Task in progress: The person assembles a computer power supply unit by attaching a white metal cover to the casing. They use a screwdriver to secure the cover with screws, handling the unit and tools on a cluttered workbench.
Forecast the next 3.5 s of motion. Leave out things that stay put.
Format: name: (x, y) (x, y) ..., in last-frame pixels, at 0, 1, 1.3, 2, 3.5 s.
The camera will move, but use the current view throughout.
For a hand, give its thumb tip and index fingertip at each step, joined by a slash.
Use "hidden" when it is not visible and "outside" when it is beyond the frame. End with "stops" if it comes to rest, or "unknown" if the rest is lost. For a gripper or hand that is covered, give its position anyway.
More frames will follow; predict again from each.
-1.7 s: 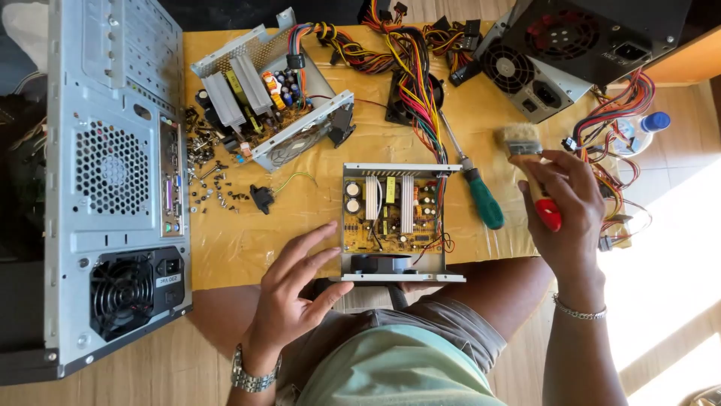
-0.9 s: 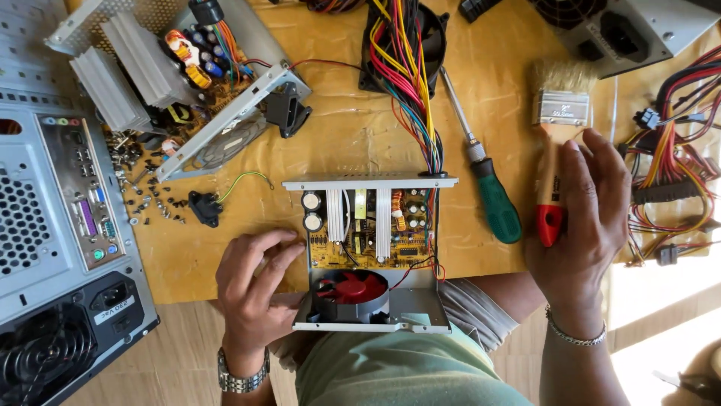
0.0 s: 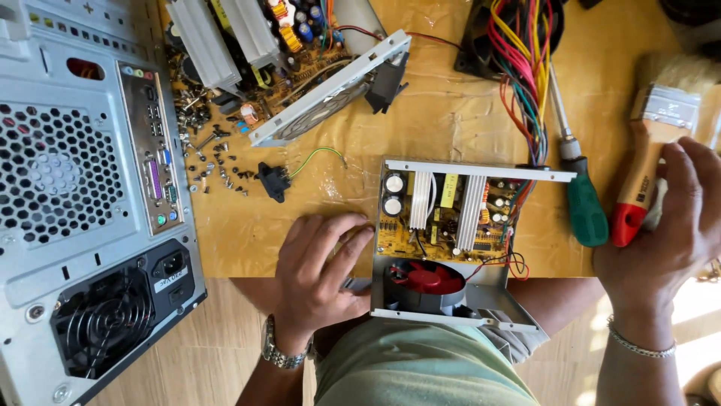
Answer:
paintbrush with red-tipped wooden handle: (656, 147) (637, 165) stops
power supply unit with circuit board and cables: (456, 242) (457, 249) (444, 249) (420, 240) (398, 316)
left hand: (396, 269)/(369, 231) (423, 309)/(401, 272) (395, 299)/(385, 270) (443, 360)/(329, 274) outside
right hand: (592, 185)/(674, 149) (707, 254)/(683, 245) (626, 293)/(607, 289) (439, 337)/(437, 318) (555, 233)/(555, 209)

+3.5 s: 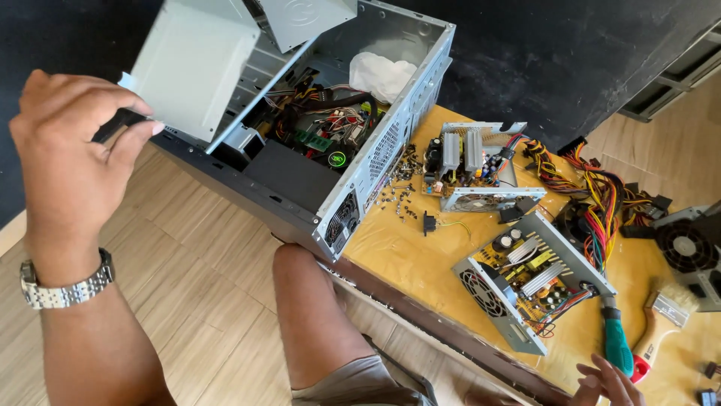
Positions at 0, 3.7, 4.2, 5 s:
white metal cover with embossed power logo: (306, 16) (627, 390) outside (609, 369)
plain grey U-shaped metal cover: (191, 68) (312, 69) (312, 69) hidden
left hand: (167, 117)/(146, 113) (506, 309)/(520, 299) (534, 315)/(544, 299) (500, 302)/(507, 277)

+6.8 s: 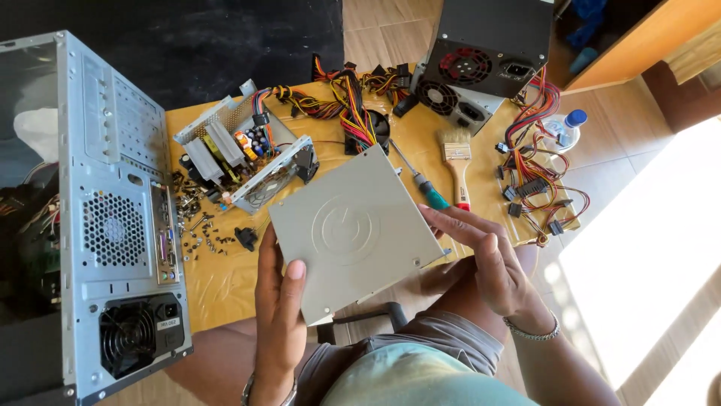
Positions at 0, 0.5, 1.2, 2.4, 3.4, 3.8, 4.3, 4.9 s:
power supply unit with circuit board and cables: hidden hidden hidden (336, 235) (330, 230) (324, 237) (342, 230) (357, 247)
white metal cover with embossed power logo: (354, 231) (382, 229) (384, 232) (392, 239) (382, 234) (378, 237) (381, 231) (373, 230)
left hand: (295, 263)/(282, 214) (344, 258)/(305, 212) (374, 291)/(310, 223) (377, 306)/(359, 166) (362, 306)/(353, 169) (367, 302)/(352, 172) (387, 301)/(347, 168) (407, 262)/(321, 173)
right hand: (489, 239)/(430, 213) (470, 249)/(440, 213) (453, 246)/(432, 219) (390, 320)/(375, 248) (394, 308)/(377, 249) (396, 306)/(375, 249) (430, 306)/(408, 233) (450, 301)/(451, 214)

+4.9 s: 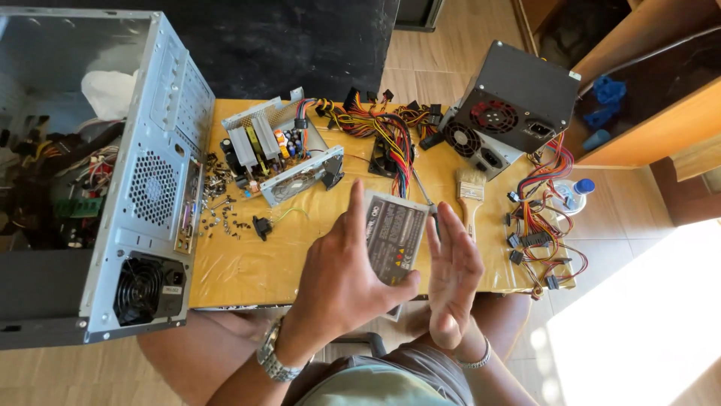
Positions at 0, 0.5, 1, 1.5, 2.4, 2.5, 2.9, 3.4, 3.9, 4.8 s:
power supply unit with circuit board and cables: (381, 246) (375, 269) (392, 260) (384, 257) (395, 235) (399, 238) (404, 242) (396, 238) (387, 265) (379, 246)
white metal cover with embossed power logo: (392, 239) (378, 266) (392, 251) (385, 253) (395, 233) (399, 236) (404, 241) (398, 234) (390, 263) (379, 244)
left hand: (415, 276)/(356, 180) (337, 292)/(295, 225) (369, 288)/(346, 239) (365, 296)/(328, 257) (380, 276)/(360, 203) (380, 278)/(361, 203) (381, 279)/(363, 205) (417, 311)/(344, 245) (385, 328)/(373, 239) (353, 310)/(377, 218)
right hand: (451, 316)/(465, 238) (427, 272)/(414, 239) (412, 283)/(408, 210) (401, 289)/(395, 238) (396, 278)/(416, 224) (404, 285)/(432, 211) (408, 290)/(455, 202) (395, 264)/(445, 204) (421, 254)/(420, 239) (420, 260)/(414, 268)

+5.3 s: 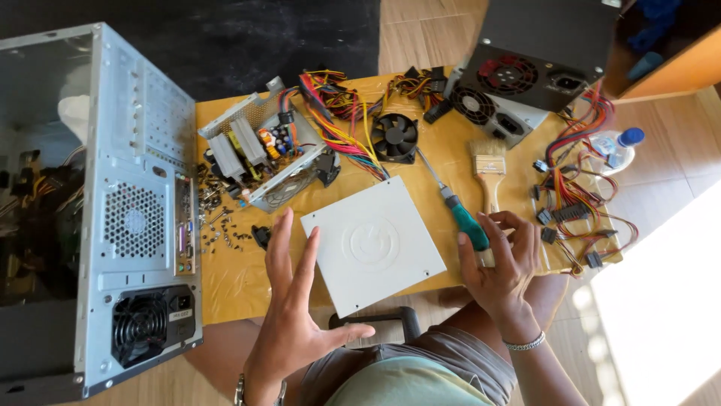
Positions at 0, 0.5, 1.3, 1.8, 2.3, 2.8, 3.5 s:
power supply unit with circuit board and cables: (372, 246) (375, 236) (386, 227) stops
white metal cover with embossed power logo: (372, 245) (377, 232) (386, 225) stops
green-handled screwdriver: (453, 202) (441, 216) (438, 220) (441, 214) (433, 219) (442, 216) (445, 220)
left hand: (375, 329)/(317, 229) (350, 299)/(306, 240) (224, 250)/(215, 242) (230, 251)/(225, 241) (236, 253)/(229, 239) (230, 252)/(229, 249) (239, 260)/(227, 255)
right hand: (464, 231)/(476, 217) (458, 222)/(473, 211) (452, 227)/(471, 207) (453, 221)/(474, 207) (452, 224)/(466, 208) stops

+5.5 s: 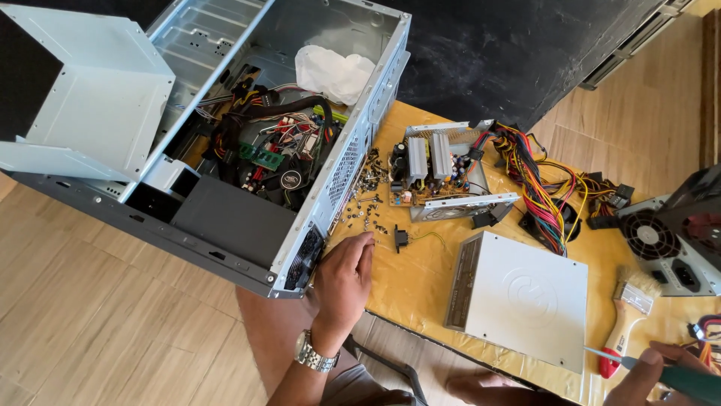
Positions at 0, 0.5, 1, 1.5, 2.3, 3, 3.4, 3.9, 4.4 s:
green-handled screwdriver: (659, 371) (655, 370) (645, 363) (665, 369) (645, 363) (645, 362) (645, 363) (650, 378) outside
small screw: hidden hidden hidden hidden hidden hidden hidden (379, 237) (467, 349)
left hand: (371, 247)/(371, 235) (365, 246)/(368, 232) (361, 249)/(367, 234) (368, 245)/(368, 231) (360, 238)/(362, 228) (365, 227)/(370, 213) (364, 227)/(367, 221) (374, 244)/(376, 241) (458, 349)/(462, 347)
right hand: (653, 339)/(658, 347) (637, 353)/(701, 358) (631, 345)/(677, 343) (629, 348)/(677, 347) (630, 346)/(670, 344) (628, 345)/(671, 343) (627, 346)/(671, 345) (634, 359)/(672, 360) outside

